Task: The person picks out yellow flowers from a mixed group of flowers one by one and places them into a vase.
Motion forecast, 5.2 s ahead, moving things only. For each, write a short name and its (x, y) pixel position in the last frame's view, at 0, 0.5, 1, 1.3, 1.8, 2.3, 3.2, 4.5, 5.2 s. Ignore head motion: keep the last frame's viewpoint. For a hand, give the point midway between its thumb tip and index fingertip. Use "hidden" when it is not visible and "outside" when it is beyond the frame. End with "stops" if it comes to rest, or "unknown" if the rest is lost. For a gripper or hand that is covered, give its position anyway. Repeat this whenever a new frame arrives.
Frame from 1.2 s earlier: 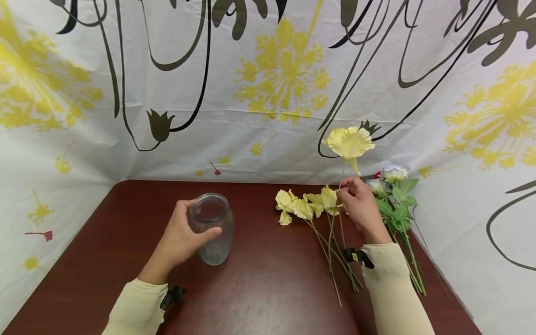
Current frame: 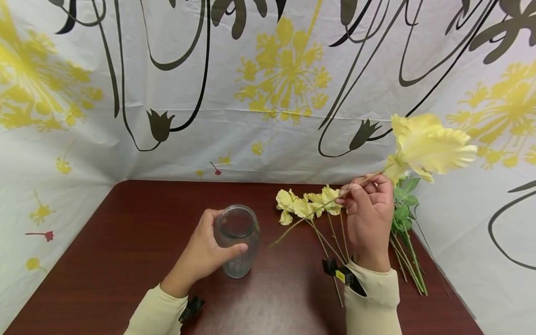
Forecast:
yellow flower with long stem: (423, 149) (434, 164) (419, 167) (374, 170) (343, 173) (319, 172) (289, 168) stops
right hand: (363, 181) (371, 177) (353, 180) (321, 189) (297, 193) (275, 200) (260, 211) (322, 223) (321, 234)

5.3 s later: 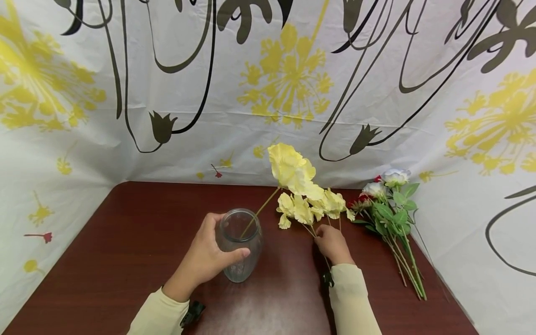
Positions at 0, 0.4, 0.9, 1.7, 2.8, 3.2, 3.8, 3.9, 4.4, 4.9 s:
yellow flower with long stem: (303, 211) (302, 209) (320, 194) (361, 176) (430, 204) (429, 206) (434, 208) (421, 204) (365, 194) (327, 193)
right hand: (322, 238) (322, 236) (328, 222) (340, 200) (372, 201) (368, 204) (369, 206) (361, 206) (321, 204) (293, 210)

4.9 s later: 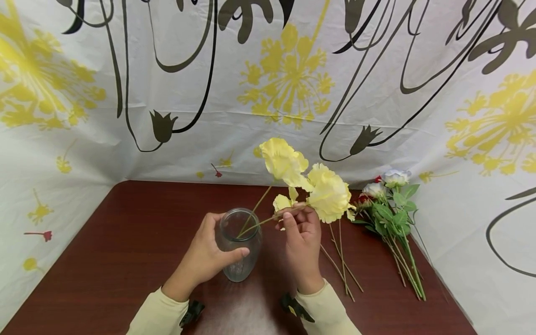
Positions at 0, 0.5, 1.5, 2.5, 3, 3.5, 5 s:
yellow flower with long stem: (327, 194) (315, 199) (292, 200) stops
yellow flower with long stem: (283, 204) (283, 204) hidden hidden hidden hidden (311, 167)
right hand: (293, 210) (279, 214) (264, 224) (318, 217) (317, 226) (321, 231) (330, 214)

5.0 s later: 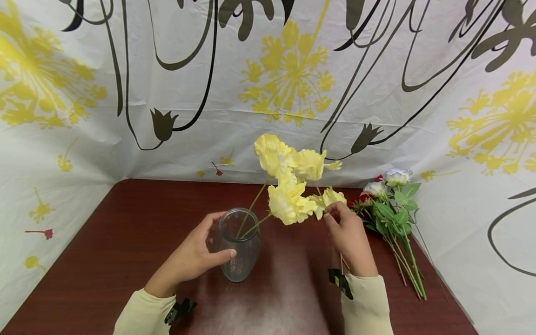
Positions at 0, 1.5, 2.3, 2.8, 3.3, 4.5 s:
yellow flower with long stem: (312, 166) (398, 177) (412, 207) (420, 211) (402, 206) (338, 200)
right hand: (330, 213) (341, 197) (350, 201) (357, 204) (341, 202) (283, 209)

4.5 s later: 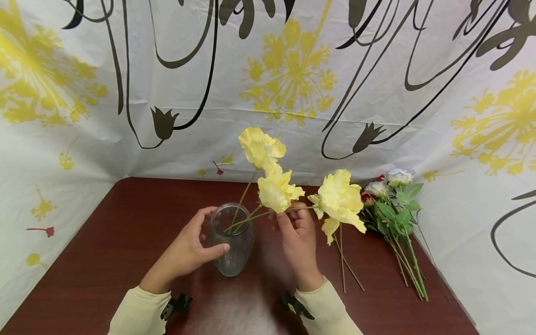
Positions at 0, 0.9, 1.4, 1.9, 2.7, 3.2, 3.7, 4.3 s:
yellow flower with long stem: (339, 200) (301, 198) (287, 193) (281, 192) stops
yellow flower with long stem: (336, 198) (336, 198) (336, 198) (336, 198) (335, 202) (337, 191) (351, 169) (385, 163)
right hand: (284, 209) (257, 215) (260, 212) (310, 205) (348, 226) (351, 215) (346, 197) (352, 187)

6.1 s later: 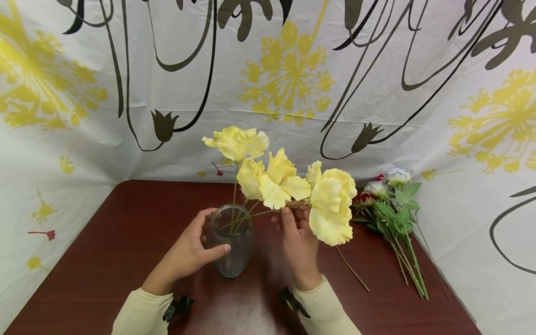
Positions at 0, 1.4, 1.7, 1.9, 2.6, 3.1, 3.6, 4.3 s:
yellow flower with long stem: (331, 204) (286, 205) (270, 200) (250, 212) stops
yellow flower with long stem: (320, 203) (320, 203) (320, 203) (320, 203) (320, 203) (318, 204) (318, 198) (322, 170)
right hand: (289, 206) (260, 216) (260, 211) (267, 213) (326, 214) (332, 225) (333, 222) (329, 197)

